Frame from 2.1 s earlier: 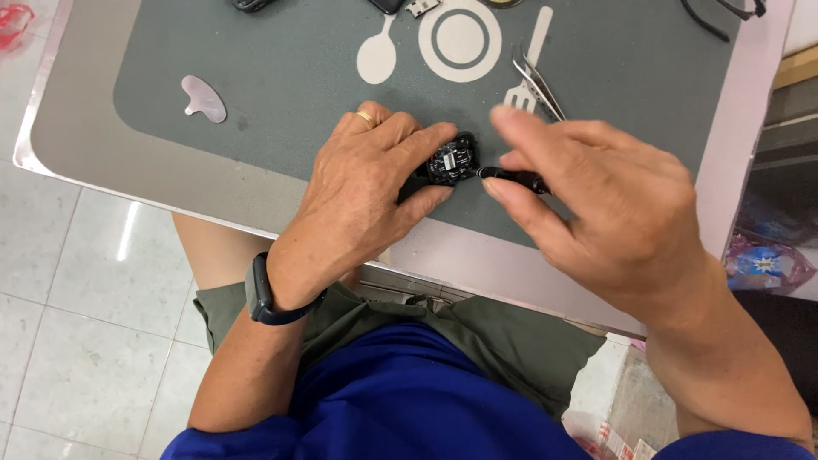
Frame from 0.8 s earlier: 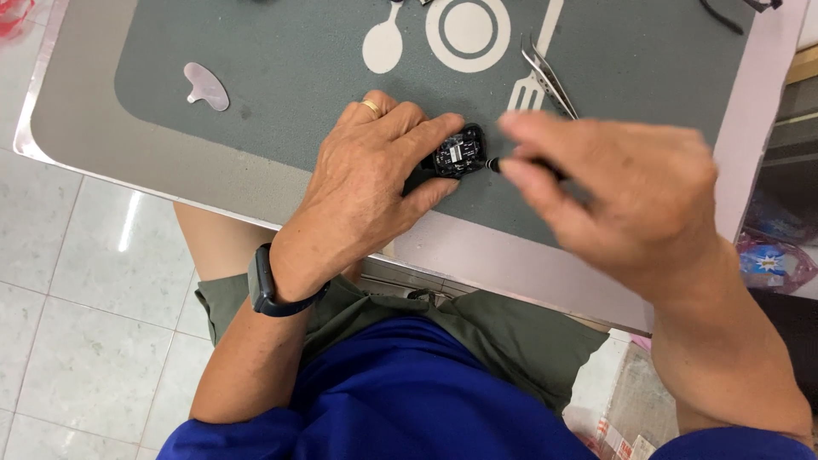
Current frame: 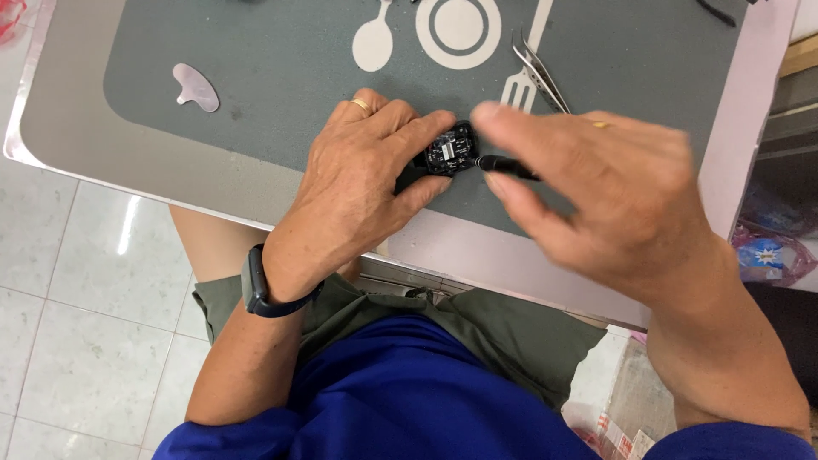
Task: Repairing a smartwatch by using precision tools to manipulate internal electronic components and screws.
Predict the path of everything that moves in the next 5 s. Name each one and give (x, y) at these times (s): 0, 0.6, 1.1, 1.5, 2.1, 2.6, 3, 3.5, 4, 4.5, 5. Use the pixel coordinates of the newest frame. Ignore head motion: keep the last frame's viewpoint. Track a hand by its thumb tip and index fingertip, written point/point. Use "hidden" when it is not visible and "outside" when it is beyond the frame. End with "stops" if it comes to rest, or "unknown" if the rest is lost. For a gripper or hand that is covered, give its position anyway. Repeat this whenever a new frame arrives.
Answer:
black precision screwdriver: (515, 167) (508, 168) (524, 172) (525, 173) (483, 171) (530, 165) (484, 170) (518, 166) (514, 160) (488, 154) (512, 152)
right hand: (502, 155)/(490, 126) (508, 156)/(491, 120) (514, 143)/(504, 133) (513, 145)/(504, 147) (500, 164)/(480, 146) (499, 144)/(516, 121) (507, 145)/(487, 138) (517, 140)/(498, 120) (505, 152)/(491, 122) (509, 128)/(488, 109) (521, 164)/(463, 146)

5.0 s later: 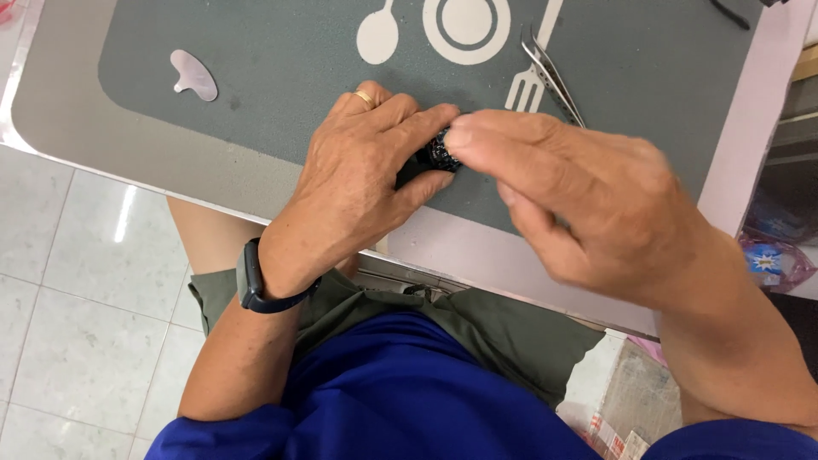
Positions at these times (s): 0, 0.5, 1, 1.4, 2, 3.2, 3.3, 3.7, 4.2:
black precision screwdriver: (516, 152) (540, 150) (518, 155) (543, 145) (510, 155) (523, 160) (503, 168) (509, 167) (537, 153)
right hand: (525, 164)/(467, 145) (522, 118)/(512, 105) (514, 148)/(492, 104) (523, 131)/(508, 90) (516, 131)/(500, 122) (518, 137)/(496, 113) (526, 159)/(482, 137) (504, 151)/(489, 139) (512, 136)/(511, 94)

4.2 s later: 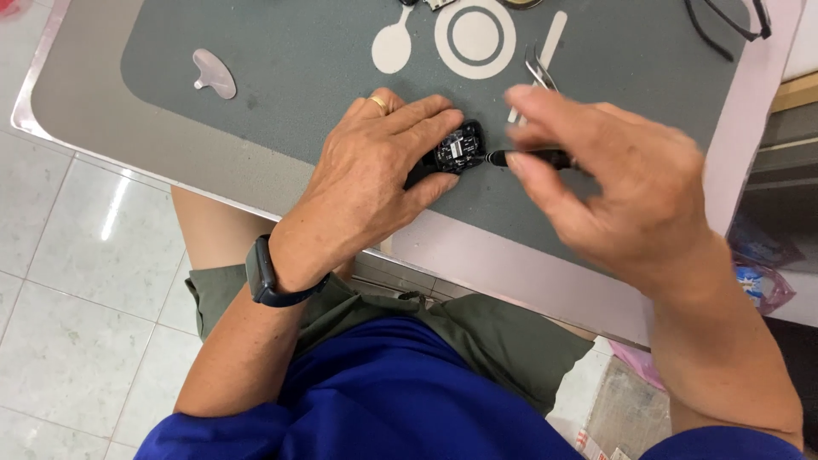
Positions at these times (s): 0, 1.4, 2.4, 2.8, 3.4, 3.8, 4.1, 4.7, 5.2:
black precision screwdriver: (542, 158) (536, 170) (513, 161) (506, 167) (536, 159) (529, 161) (529, 156) (528, 158) (502, 161)
right hand: (518, 142)/(521, 101) (536, 158)/(511, 116) (523, 156)/(496, 119) (532, 170)/(493, 137) (533, 146)/(526, 98) (542, 152)/(509, 119) (527, 139)/(514, 115) (525, 145)/(515, 126) (516, 158)/(499, 138)

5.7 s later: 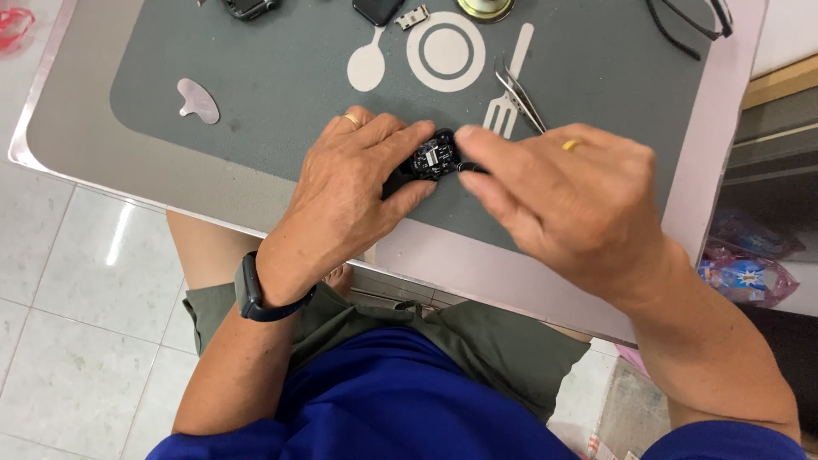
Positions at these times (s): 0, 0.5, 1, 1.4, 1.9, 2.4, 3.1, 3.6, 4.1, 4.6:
black precision screwdriver: (476, 167) (469, 171) (463, 174) (496, 169) (500, 167) (503, 165) (501, 166) (490, 174) (509, 167) (494, 172)
right hand: (466, 169)/(469, 139) (505, 179)/(437, 169) (463, 177)/(463, 156) (477, 159)/(480, 126) (499, 175)/(448, 161) (488, 152)/(486, 121) (493, 150)/(481, 115) (496, 162)/(467, 127) (492, 145)/(484, 111) (467, 166)/(470, 121)

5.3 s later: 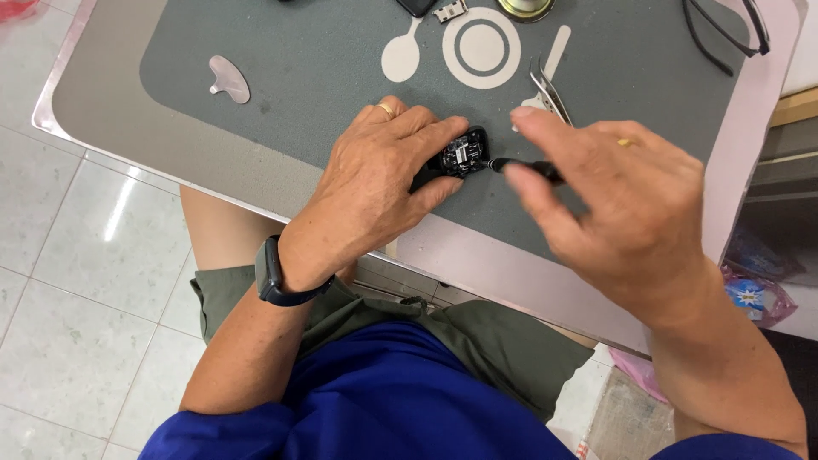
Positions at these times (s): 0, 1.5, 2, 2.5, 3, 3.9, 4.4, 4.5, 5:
black precision screwdriver: (539, 170) (547, 167) (538, 175) (557, 184) (548, 166) (550, 162) (562, 161) (574, 150) (628, 80)
left hand: (458, 180)/(464, 124) (459, 180)/(466, 126) (458, 184)/(465, 128) (459, 183)/(465, 126) (459, 182)/(465, 127) (460, 183)/(464, 126) (460, 182)/(465, 125) (461, 182)/(466, 124) (482, 140)/(494, 77)
right hand: (511, 154)/(524, 121) (518, 151)/(547, 96) (547, 169)/(518, 122) (511, 147)/(560, 109) (536, 146)/(544, 116) (540, 147)/(546, 94) (561, 160)/(561, 95) (570, 149)/(598, 75) (611, 72)/outside

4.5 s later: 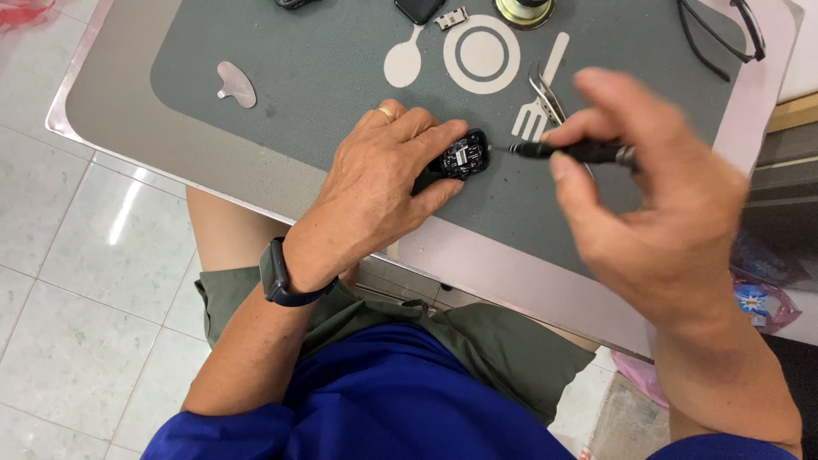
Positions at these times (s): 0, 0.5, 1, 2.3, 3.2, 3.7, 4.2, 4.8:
black precision screwdriver: (567, 152) (619, 84) (639, 79) (720, 31) (539, 153) (518, 162) (507, 164) (504, 165)
left hand: (459, 184)/(464, 128) (479, 143)/(490, 82) (506, 102)/(489, 115) outside (454, 184)/(446, 115) (446, 180)/(457, 121) (449, 180)/(452, 123) (451, 182)/(463, 120)
right hand: (564, 152)/(588, 80) (604, 77)/outside (619, 73)/outside (736, 4)/outside (511, 127)/(527, 99) (497, 136)/(507, 119) (482, 146)/(494, 122) (475, 145)/(487, 127)

